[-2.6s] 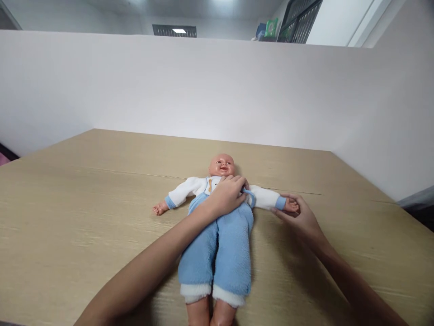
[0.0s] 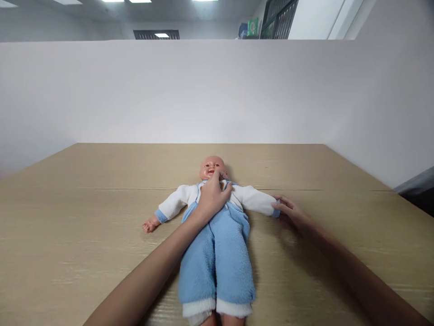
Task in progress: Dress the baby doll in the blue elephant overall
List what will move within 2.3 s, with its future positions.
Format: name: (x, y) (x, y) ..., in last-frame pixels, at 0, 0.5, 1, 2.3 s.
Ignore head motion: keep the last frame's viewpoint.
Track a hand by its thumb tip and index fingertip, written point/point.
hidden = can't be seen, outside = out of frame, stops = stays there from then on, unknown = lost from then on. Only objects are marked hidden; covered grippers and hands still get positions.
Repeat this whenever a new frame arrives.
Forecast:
left hand: (229, 184)/(228, 180) (220, 180)/(218, 179) (186, 208)/(190, 208) (188, 204)/(188, 201)
right hand: (270, 204)/(267, 202) (272, 203)/(273, 196) (252, 217)/(250, 206) (266, 212)/(269, 192)

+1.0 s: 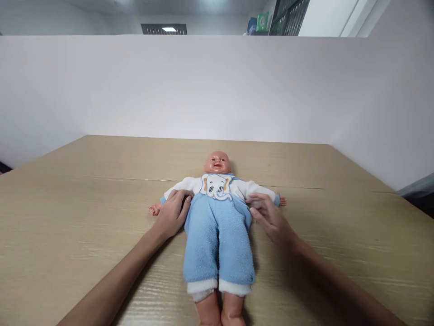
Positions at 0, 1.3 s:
right hand: (253, 210)/(251, 200) (267, 207)/(271, 188)

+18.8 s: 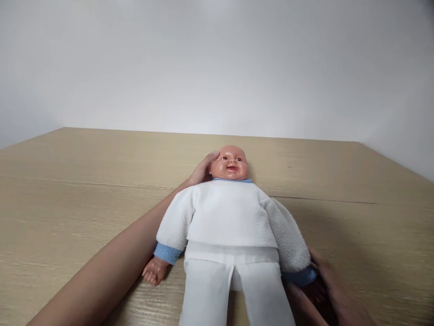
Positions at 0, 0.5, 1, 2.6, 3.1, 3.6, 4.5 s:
baby doll in white clothes: (232, 237) (231, 234) (226, 231) (220, 237) stops

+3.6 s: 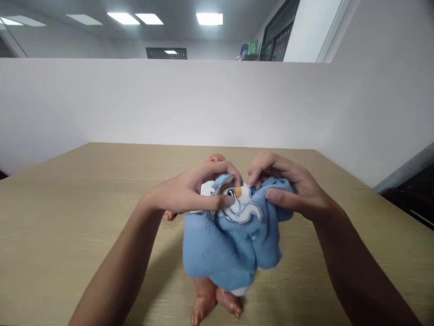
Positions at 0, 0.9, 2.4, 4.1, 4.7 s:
blue elephant overall: (232, 231) (227, 221) (219, 233) (235, 219) (238, 209)
left hand: (236, 204)/(240, 189) (223, 174)/(220, 180) (214, 218)/(219, 205) (206, 230)/(213, 215) (214, 218)/(211, 211)
right hand: (263, 195)/(253, 183) (248, 190)/(247, 175) (244, 266)/(215, 225) (261, 271)/(232, 242) (262, 236)/(249, 221)

